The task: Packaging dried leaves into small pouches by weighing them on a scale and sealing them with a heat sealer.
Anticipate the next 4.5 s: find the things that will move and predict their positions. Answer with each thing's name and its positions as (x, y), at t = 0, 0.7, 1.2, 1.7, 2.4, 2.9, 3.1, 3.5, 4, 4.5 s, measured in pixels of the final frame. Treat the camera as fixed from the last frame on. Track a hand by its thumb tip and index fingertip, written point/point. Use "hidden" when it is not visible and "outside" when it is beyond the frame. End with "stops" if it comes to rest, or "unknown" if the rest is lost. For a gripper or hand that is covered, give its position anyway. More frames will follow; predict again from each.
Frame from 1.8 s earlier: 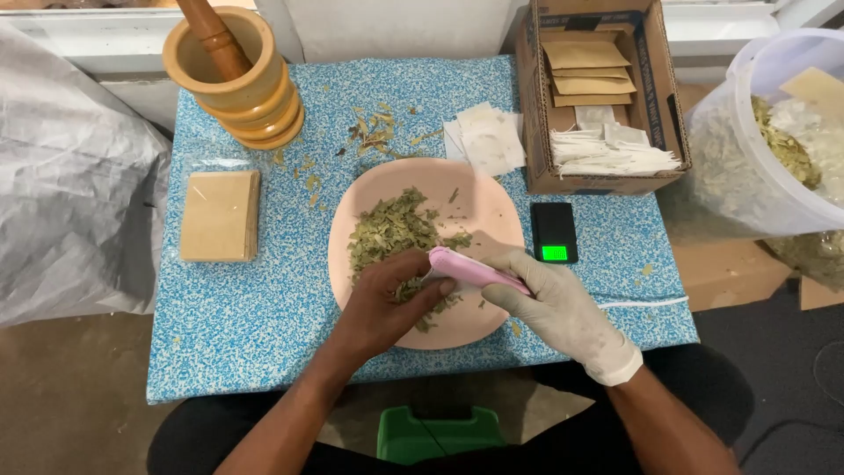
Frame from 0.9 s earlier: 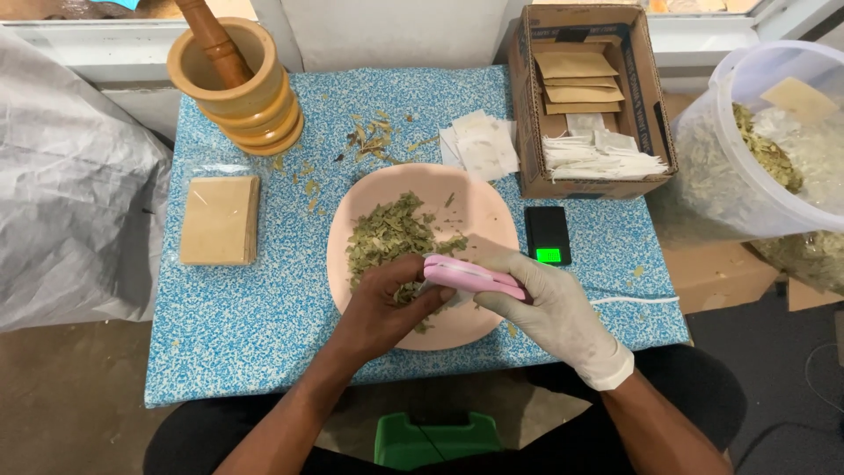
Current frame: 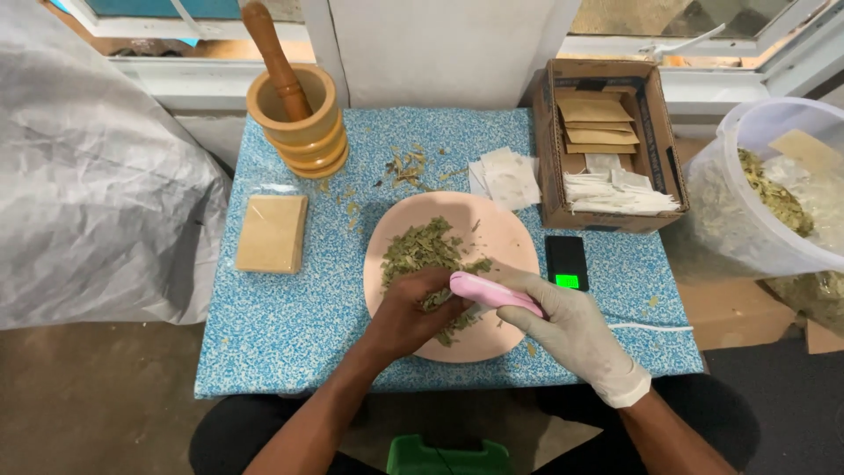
pink heat sealer: (496, 293) (497, 291) (596, 249) (637, 271) (629, 269) (642, 282) stops
white filled tea pouch: (470, 305) (476, 310) (449, 260) (449, 256) (447, 264) (441, 271) (439, 273) (460, 279) (533, 183) (628, 187)
left hand: (472, 299)/(473, 289) (478, 299)/(471, 292) (445, 267)/(439, 265) (441, 263)/(438, 266) (437, 275)/(440, 273) (452, 298)/(458, 288) (450, 297)/(456, 286) (445, 292)/(449, 284) (430, 273)/(439, 252) (419, 261)/(433, 251)
right hand: (491, 306)/(484, 276) (498, 307)/(492, 274) (589, 277)/(603, 235) (625, 287)/(647, 265) (640, 273)/(646, 269) (458, 294)/(422, 285) (446, 290)/(428, 269) (450, 291)/(443, 263) (554, 179)/(556, 161) (617, 187)/(627, 193)

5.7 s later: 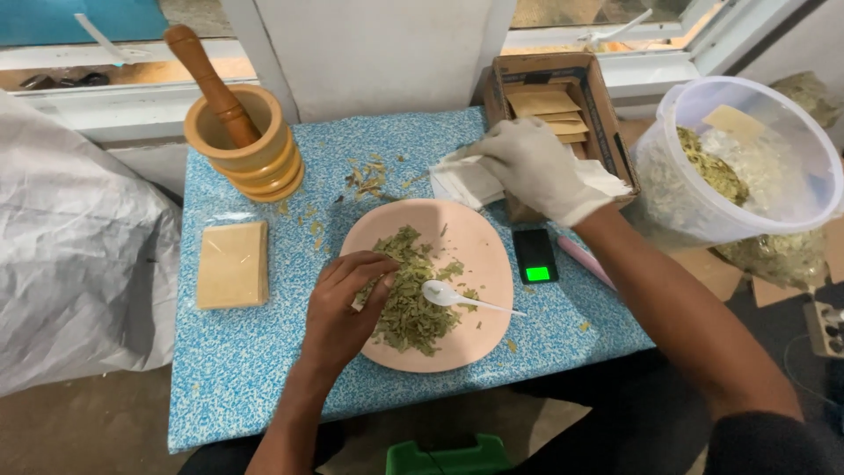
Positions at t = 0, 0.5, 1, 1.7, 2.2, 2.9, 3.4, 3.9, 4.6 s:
white drawstring tea pouch: (459, 172) (442, 257) (441, 267) (438, 260) (447, 266) (403, 252) (402, 257) (432, 273) (435, 273)
left hand: (385, 274)/(397, 261) (415, 292)/(408, 247) (413, 271)/(422, 261) (418, 271)/(422, 260) (435, 284)/(432, 251) (407, 268)/(373, 214) (401, 270)/(381, 225) (429, 285)/(427, 272) (419, 278)/(416, 260)
right hand: (477, 159)/(469, 158) (453, 256)/(458, 250) (459, 254)/(454, 247) (446, 265)/(448, 255) (450, 268)/(447, 263) (448, 263)/(450, 242) (432, 299)/(424, 254) (455, 260)/(440, 234) (458, 269)/(450, 229)

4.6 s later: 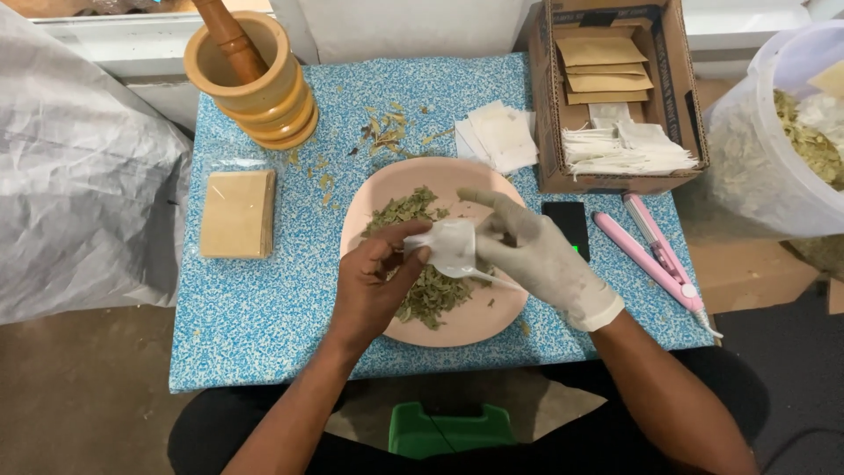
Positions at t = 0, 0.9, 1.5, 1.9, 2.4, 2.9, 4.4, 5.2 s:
white drawstring tea pouch: (444, 245) (434, 226) (444, 238) (444, 249) (427, 249) (386, 228) (418, 271) (398, 253)
white plastic spoon: (481, 276) (481, 276) (481, 276) (481, 276) (481, 276) (452, 270) (444, 269) (453, 269)
left hand: (426, 250)/(424, 229) (406, 240)/(411, 225) (414, 246)/(423, 233) (455, 264)/(443, 220) (419, 257)/(424, 209) (413, 253)/(403, 203) (435, 289)/(448, 244) (420, 272)/(407, 222)
right hand: (470, 243)/(469, 197) (452, 244)/(461, 225) (452, 244)/(449, 243) (462, 257)/(467, 238) (452, 262)/(463, 232) (472, 282)/(486, 254) (450, 274)/(436, 264) (500, 258)/(489, 267)

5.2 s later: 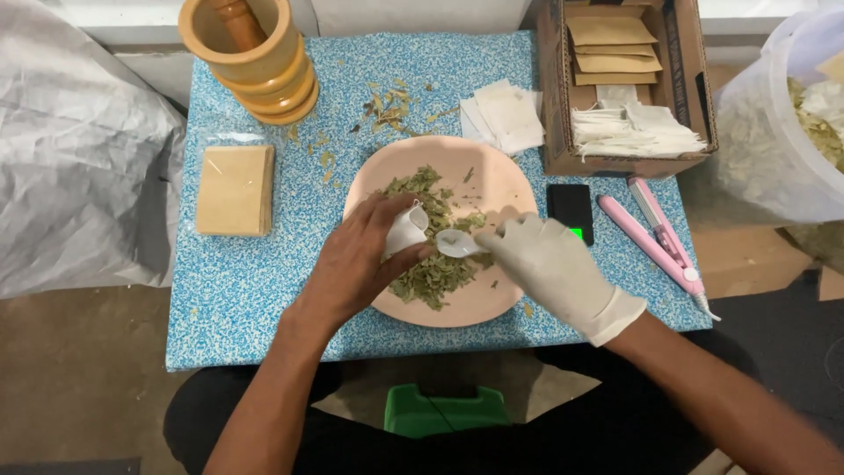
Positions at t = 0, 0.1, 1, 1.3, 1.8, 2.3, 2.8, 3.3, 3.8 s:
white drawstring tea pouch: (405, 231) (401, 228) (407, 230) (422, 241) (436, 245) (415, 230) (387, 216) (407, 230) (438, 250)
white plastic spoon: (466, 244) (475, 233) (477, 215) (490, 215) (458, 228) (455, 199) (473, 228) (475, 224) (495, 221)
left hand: (427, 250)/(414, 199) (424, 249)/(409, 196) (428, 254)/(416, 202) (439, 262)/(431, 211) (439, 266)/(437, 205) (435, 246)/(416, 217) (420, 232)/(396, 187) (430, 250)/(413, 204) (447, 274)/(440, 229)
right hand: (506, 238)/(495, 247) (510, 233)/(506, 241) (502, 208)/(477, 202) (528, 210)/(507, 204) (509, 203)/(489, 216) (477, 175)/(511, 218) (497, 223)/(496, 224) (495, 217)/(488, 219) (528, 218)/(523, 214)

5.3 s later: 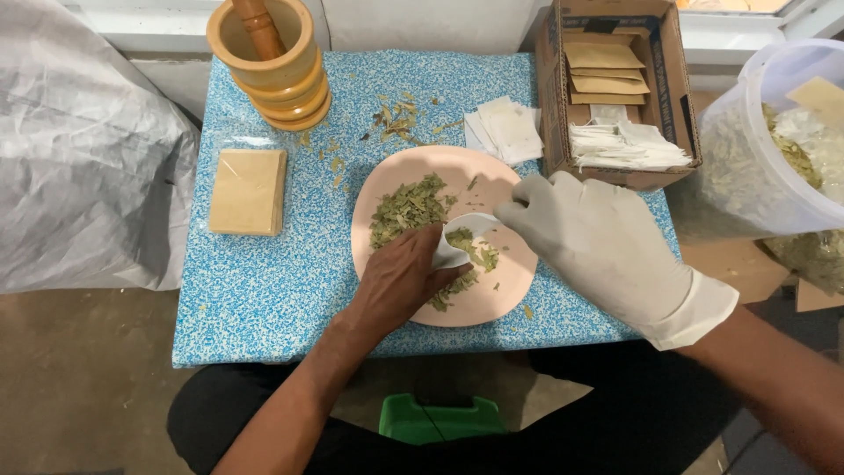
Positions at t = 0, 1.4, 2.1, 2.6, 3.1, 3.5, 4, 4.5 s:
white drawstring tea pouch: (450, 248) (453, 253) (440, 243) (433, 241) (424, 233) (429, 228) (452, 225) (454, 226)
white plastic spoon: (480, 223) (482, 267) stops
left hand: (465, 270)/(442, 241) (460, 275)/(447, 233) (452, 262)/(438, 224) (448, 259)/(429, 221) (447, 244)/(417, 218) (443, 248)/(430, 208) (434, 229)/(442, 223) (435, 233)/(448, 224)
right hand: (494, 217)/(544, 230) (491, 243)/(483, 223) (496, 174)/(495, 169) (430, 102)/(436, 86) (469, 246)/(480, 210) (440, 242)/(450, 229) (477, 229)/(475, 214) (469, 230)/(465, 213)

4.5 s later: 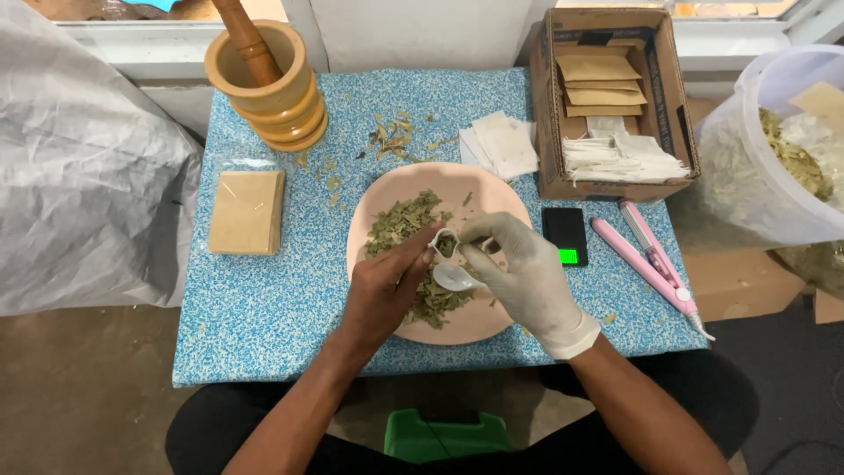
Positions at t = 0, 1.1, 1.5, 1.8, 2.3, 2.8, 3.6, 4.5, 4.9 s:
white drawstring tea pouch: (444, 245) (352, 224) (369, 235) (375, 242) (390, 261) (429, 277) (436, 263) (425, 261) (421, 256)
white plastic spoon: (459, 277) (463, 279) (471, 269) (494, 304) (470, 266) (498, 235) (470, 236) (485, 223) (473, 278)
left hand: (426, 253)/(438, 243) (383, 230)/(337, 170) (396, 248)/(366, 184) (400, 259)/(377, 191) (410, 284)/(404, 217) (447, 300)/(439, 240) (453, 289)/(433, 226) (446, 278)/(425, 219) (440, 270)/(421, 210)
right hand: (461, 249)/(455, 233) (479, 293)/(487, 268) (502, 274)/(499, 279) (527, 287)/(527, 297) (491, 265)/(489, 264) (537, 235)/(522, 225) (527, 233)/(503, 224) (527, 238)/(501, 208) (497, 281)/(503, 278)

